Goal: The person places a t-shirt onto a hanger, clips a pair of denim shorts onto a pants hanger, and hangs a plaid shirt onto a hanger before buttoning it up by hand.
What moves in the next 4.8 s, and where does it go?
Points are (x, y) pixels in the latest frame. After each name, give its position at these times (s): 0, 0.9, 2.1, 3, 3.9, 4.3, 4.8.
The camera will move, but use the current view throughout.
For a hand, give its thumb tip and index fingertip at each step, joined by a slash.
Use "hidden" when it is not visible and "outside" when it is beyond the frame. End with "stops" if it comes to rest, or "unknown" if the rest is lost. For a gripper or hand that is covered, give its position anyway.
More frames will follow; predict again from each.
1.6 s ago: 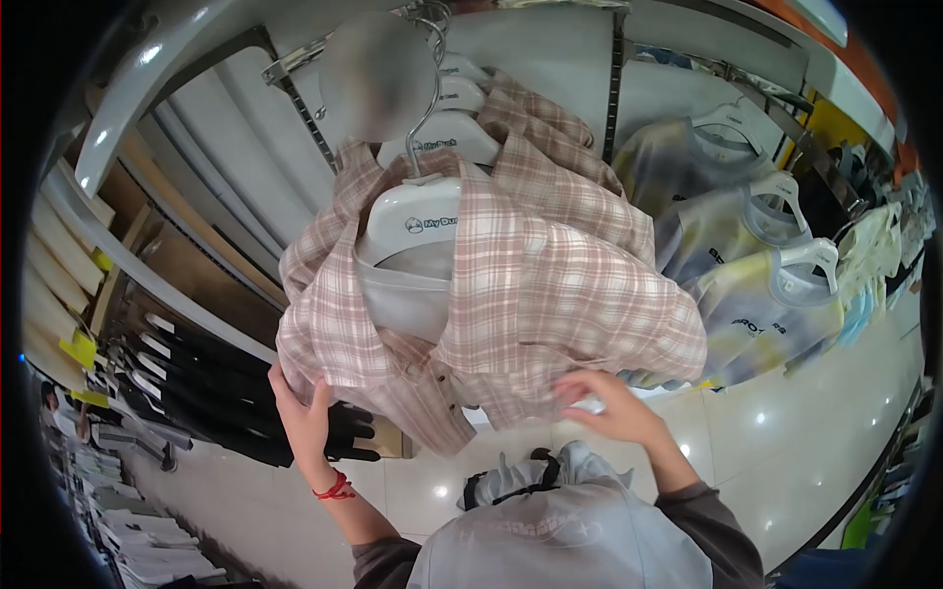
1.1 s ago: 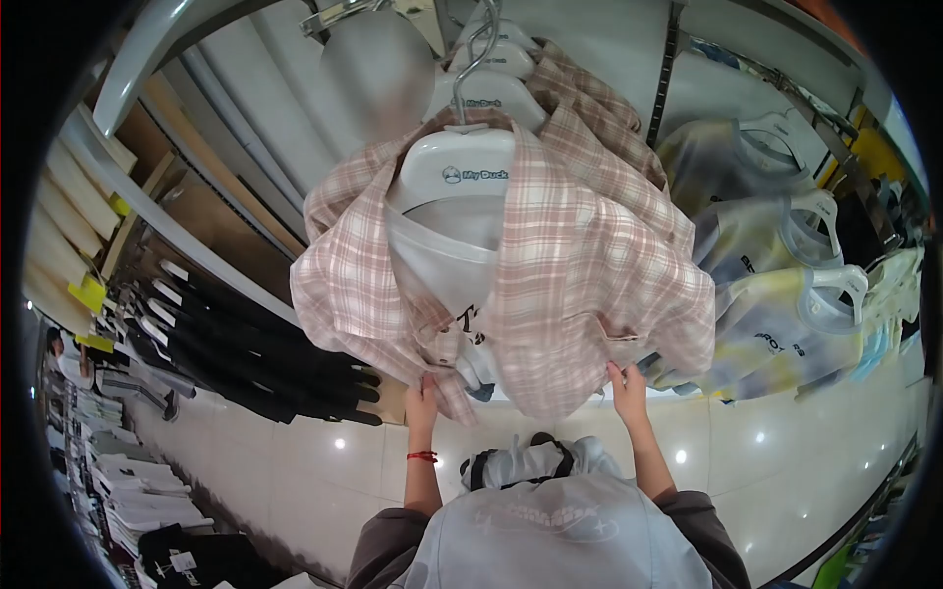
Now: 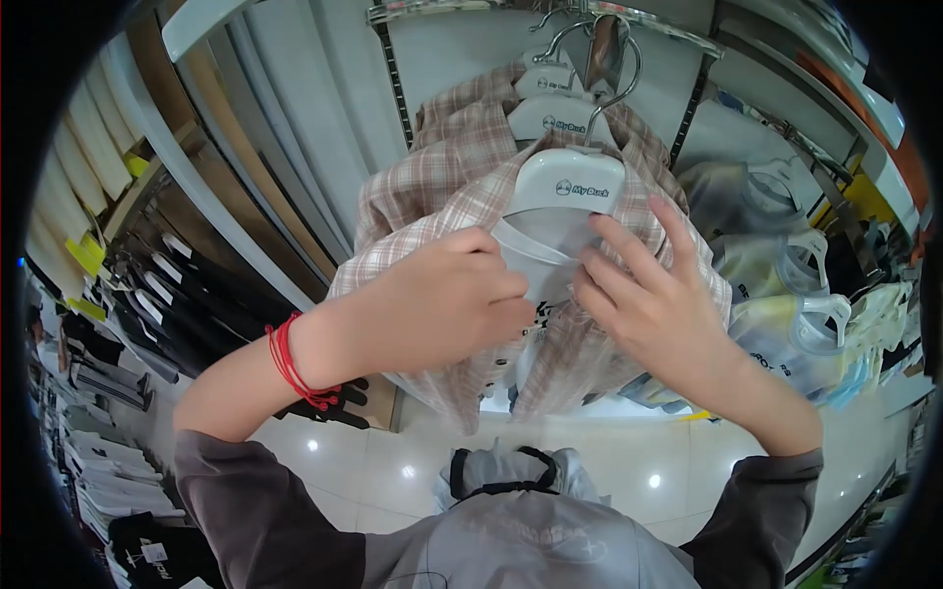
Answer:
pink plaid shirt: (538, 302) (557, 326) (569, 320) (538, 314) (534, 287) (533, 285) (521, 320)
left hand: (499, 331)/(504, 322) (565, 313)/(575, 304) (584, 306)/(589, 290) (504, 444)/(494, 435) (531, 287)/(501, 261) (516, 293)/(494, 272) (500, 396)/(490, 379)
right hand: (609, 301)/(598, 283) (609, 332)/(618, 313) (629, 308)/(620, 290) (547, 387)/(601, 365) (572, 319)/(582, 304) (550, 348)/(558, 340) (517, 400)/(526, 393)

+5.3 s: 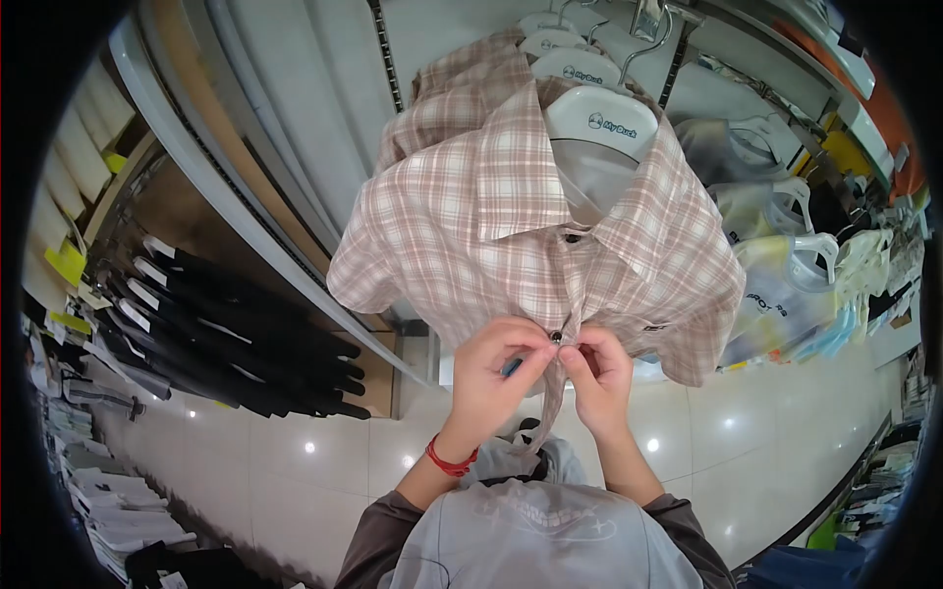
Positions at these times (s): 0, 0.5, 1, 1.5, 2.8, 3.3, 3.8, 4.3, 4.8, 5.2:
left hand: (547, 355)/(544, 339) (547, 341)/(542, 326) (540, 345)/(541, 329) (530, 333)/(533, 325) (538, 321)/(542, 322) (555, 327)/(550, 326) (535, 368)/(528, 333) (529, 356)/(523, 350) (506, 361)/(505, 359) (515, 373)/(504, 363)
right hand: (558, 353)/(564, 341) (563, 350)/(570, 339) (549, 351)/(558, 332) (542, 344)/(549, 328) (553, 337)/(559, 326) (563, 332)/(572, 318) (572, 341)/(577, 329) (520, 377)/(547, 348) (520, 375)/(528, 359) (530, 377)/(529, 369)

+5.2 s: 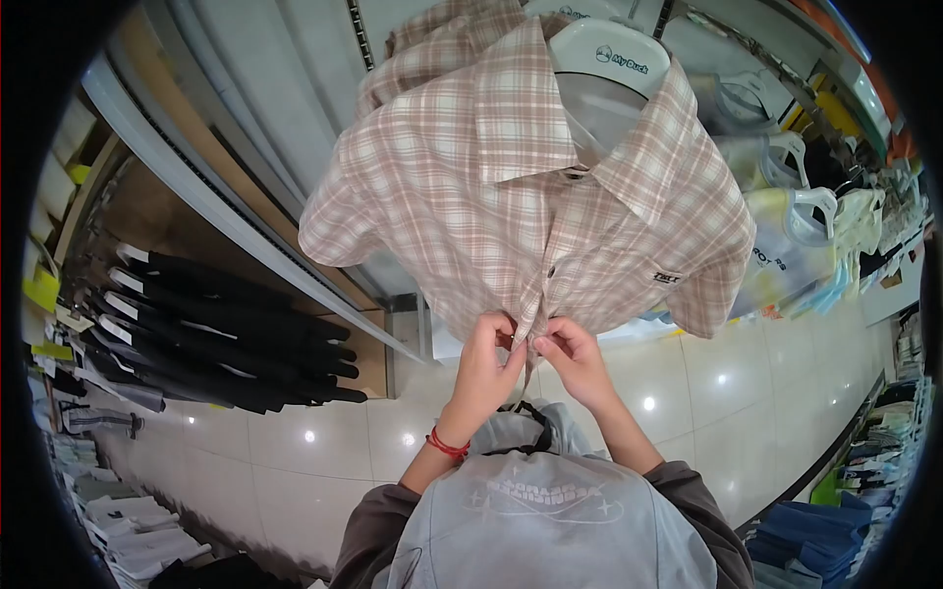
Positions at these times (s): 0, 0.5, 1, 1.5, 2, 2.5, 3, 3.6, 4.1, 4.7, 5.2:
left hand: (520, 340)/(508, 330) (518, 358)/(517, 354) (517, 370)/(517, 358) (512, 345)/(503, 342) (522, 355)/(499, 358) (523, 363)/(497, 367) (531, 372)/(509, 376) (531, 376)/(525, 363) (530, 364)/(527, 359) (526, 359)/(511, 347) (503, 357)/(490, 339)
right hand: (537, 343)/(534, 335) (533, 374)/(535, 365) (526, 377)/(536, 369) (537, 378)/(545, 372) (537, 359)/(546, 355) (540, 370)/(541, 363) (533, 371)/(544, 366) (533, 371)/(544, 366) (537, 368)/(545, 359) (535, 370)/(544, 357) (542, 369)/(540, 365)

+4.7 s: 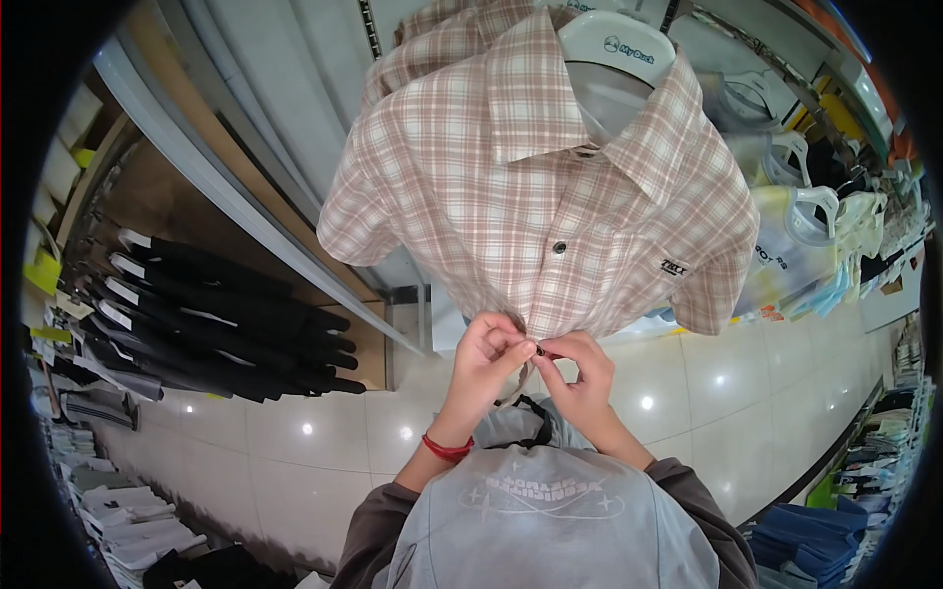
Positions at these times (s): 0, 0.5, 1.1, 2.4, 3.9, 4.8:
left hand: (528, 345)/(514, 333) (505, 343)/(492, 325) (465, 294)/(436, 273) (524, 308)/(516, 292) (515, 348)/(504, 350) (531, 344)/(530, 344)
right hand: (537, 356)/(547, 343) (545, 356)/(543, 352) (525, 316)/(559, 285) (530, 309)/(534, 303) (524, 358)/(529, 354) (544, 352)/(547, 342)

